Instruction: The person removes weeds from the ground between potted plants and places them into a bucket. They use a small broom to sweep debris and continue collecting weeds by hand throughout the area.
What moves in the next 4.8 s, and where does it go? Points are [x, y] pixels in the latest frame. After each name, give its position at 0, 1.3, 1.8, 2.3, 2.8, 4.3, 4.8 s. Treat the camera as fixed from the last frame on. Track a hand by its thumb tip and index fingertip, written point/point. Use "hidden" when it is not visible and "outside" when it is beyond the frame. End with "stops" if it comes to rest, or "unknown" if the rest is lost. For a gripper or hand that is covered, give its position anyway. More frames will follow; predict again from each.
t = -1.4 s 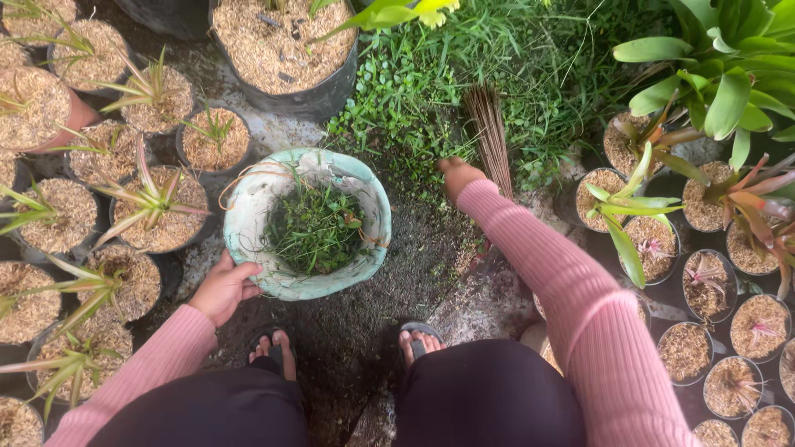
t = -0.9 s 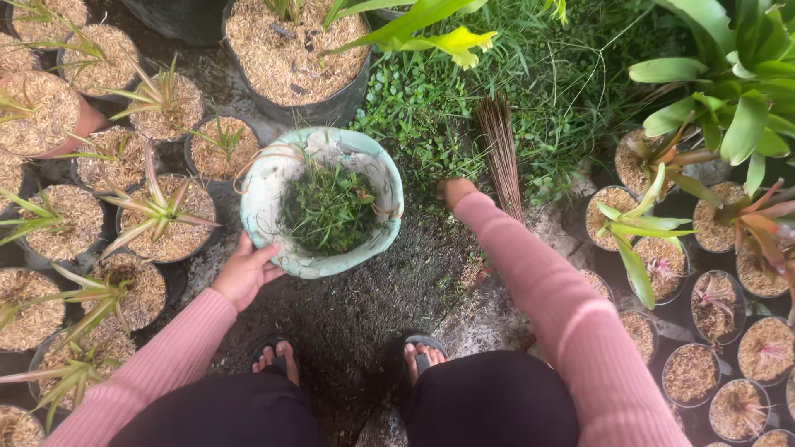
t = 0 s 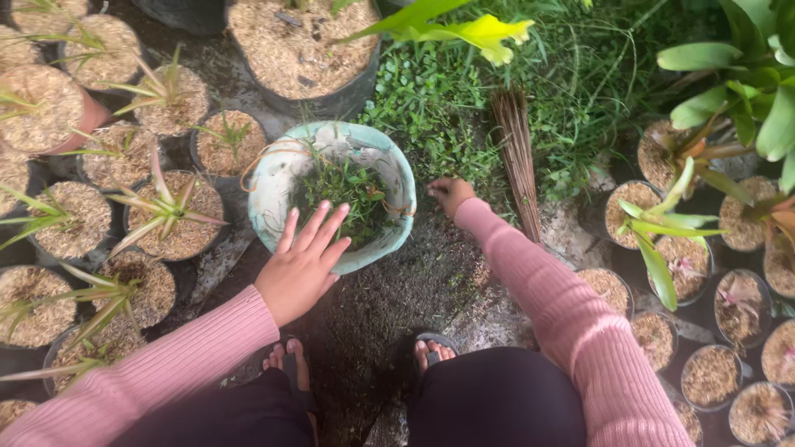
left hand: [337, 279]/[347, 238] [341, 274]/[344, 251] [344, 280]/[355, 250] [345, 283]/[356, 253] [398, 308]/[414, 279] [364, 293]/[372, 279] [357, 296]/[368, 281]
right hand: [433, 195]/[430, 192] [443, 174]/[451, 156] [453, 205]/[451, 197] [451, 216]/[444, 204] [444, 218]/[441, 214] [393, 193]/[379, 165] [470, 210]/[465, 205]

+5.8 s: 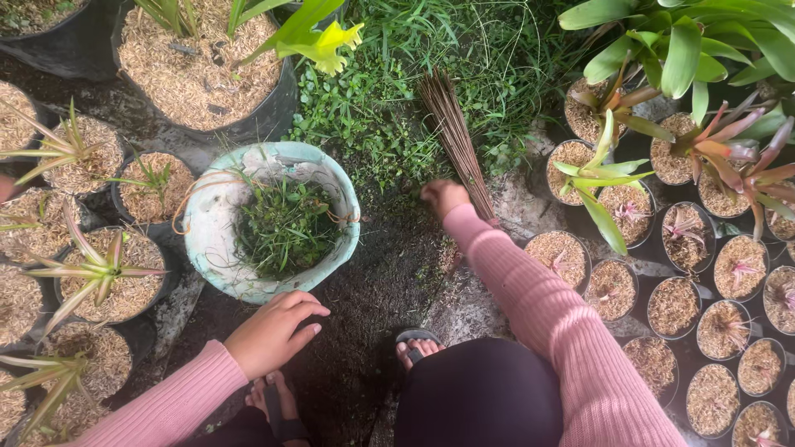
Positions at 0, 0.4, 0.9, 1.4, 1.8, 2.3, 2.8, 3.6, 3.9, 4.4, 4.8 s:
left hand: [317, 332]/[326, 312] [312, 332]/[321, 312] [307, 329]/[316, 312] [302, 326]/[312, 312] [300, 327]/[310, 313] [301, 329]/[311, 315] [300, 337]/[309, 323] [293, 348]/[303, 333] [292, 351]/[302, 335] [276, 315]/[281, 293] [232, 273]/[202, 234]
right hand: [427, 194]/[427, 192] [422, 197]/[417, 185] [381, 191]/[372, 165] [386, 185]/[379, 182] [370, 186]/[358, 175] [412, 175]/[409, 162] [396, 199]/[388, 191] [386, 200]/[379, 195] [376, 194]/[377, 169] [369, 189]/[372, 179] [364, 189]/[353, 180]

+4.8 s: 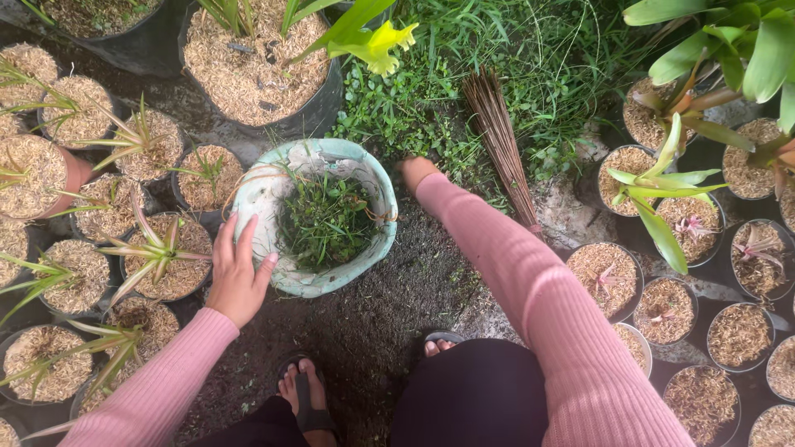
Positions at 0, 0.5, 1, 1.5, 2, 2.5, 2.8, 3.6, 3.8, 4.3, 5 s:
pale turquoise bucket: [314, 217] [321, 212] [311, 232] [309, 235] [316, 238] [321, 250] stops
small brown stick broom: [501, 149] [501, 149] [501, 149] [501, 149] [501, 149] [502, 151] [508, 157] [644, 264] [549, 356] [556, 256] [479, 313]
left hand: [274, 256]/[249, 216] [265, 253]/[229, 216] [255, 272]/[221, 233] [256, 278]/[219, 241] [279, 292]/[242, 249] [284, 313]/[245, 274] [301, 305]/[263, 267] [312, 361]/[324, 313] outside/[230, 444] outside [264, 382]/[291, 349]
right hand: [404, 181]/[394, 171] [352, 219]/[320, 219] [489, 165]/[470, 150] [467, 160]/[460, 167] [379, 217]/[362, 215] [524, 208]/[533, 180] [533, 228]/[550, 203] [721, 377]/[715, 321] [627, 413]/[612, 363] [625, 293]/[614, 275] [550, 314]/[548, 294]

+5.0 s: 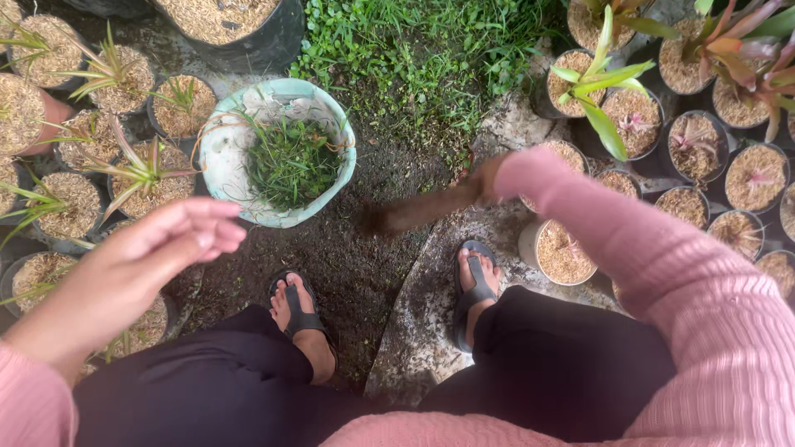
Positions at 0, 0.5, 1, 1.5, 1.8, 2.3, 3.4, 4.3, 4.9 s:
small brown stick broom: [429, 207] [479, 185] [500, 142] [515, 114] [465, 183] [471, 148] [486, 110] [488, 199] [443, 271]
left hand: [203, 236]/[231, 219] [266, 241]/[289, 227] [255, 235]/[279, 219] [284, 243]/[298, 228] [291, 237]/[300, 219] [298, 244]/[305, 222] [295, 246]/[302, 229] [281, 276]/[294, 223] outside
right hand: [492, 198]/[492, 185] [529, 174]/[528, 160] [553, 136]/[555, 118] [570, 134]/[560, 113] [548, 143]/[550, 132] [525, 133]/[543, 113] [557, 125]/[559, 108] [630, 239]/[610, 213] [512, 273]/[467, 264]

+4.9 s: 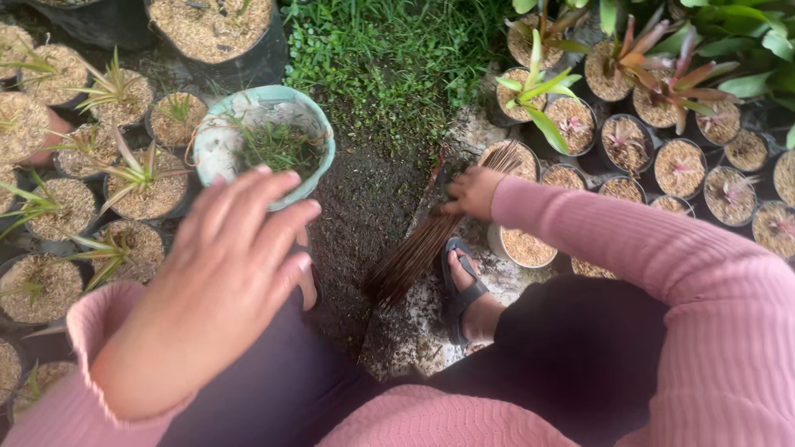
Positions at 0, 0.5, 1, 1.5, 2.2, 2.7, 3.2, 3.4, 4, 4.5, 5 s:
small brown stick broom: [429, 238] [368, 302] [379, 278] stops
left hand: [311, 257]/[308, 199] [305, 266]/[306, 206] [323, 149]/[326, 117] [329, 171]/[321, 130] [321, 176]/[338, 155] [332, 183]/[333, 143] [331, 181]/[323, 142] [332, 183]/[321, 144] [330, 183]/[320, 147] [329, 184]/[321, 151] [326, 186]/[321, 156]
right hand: [482, 212]/[445, 209] [437, 264]/[399, 260] [482, 140]/[468, 143] [443, 153]/[445, 140] [445, 123]/[444, 118] [406, 155]/[402, 154] [402, 158]/[404, 160] [406, 176]/[402, 173] [436, 152]/[427, 141] [372, 111]/[374, 112] [331, 111]/[323, 105]

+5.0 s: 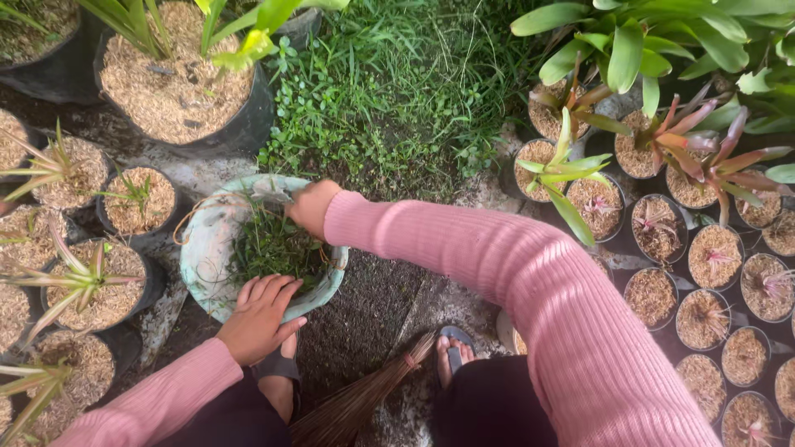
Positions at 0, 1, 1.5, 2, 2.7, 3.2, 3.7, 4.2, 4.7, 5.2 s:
pale turquoise bucket: [265, 250] [265, 250] [265, 250] [261, 249] [249, 252] [180, 303] [195, 311] [194, 313] [204, 303] [220, 294]
clump of leafy green weeds: hidden hidden hidden hidden hidden [278, 156] [272, 150] [329, 164] [308, 130] [344, 168]
left hand: [304, 320]/[298, 279] [306, 319]/[298, 279] [308, 321]/[298, 276] [212, 263]/[182, 222] [188, 289]/[159, 258] [114, 369]/[89, 339] [120, 374]/[97, 346] [117, 371]/[94, 344] [125, 359]/[105, 330] [144, 341]/[125, 309]
right hand: [312, 225]/[302, 215] [439, 188]/[426, 176] [396, 201]/[396, 200] [361, 197]/[353, 186] [274, 224]/[256, 214] [292, 186]/[286, 173] [266, 173]/[270, 170] [354, 172]/[354, 168] [310, 153]/[319, 130] [359, 180]/[356, 171]

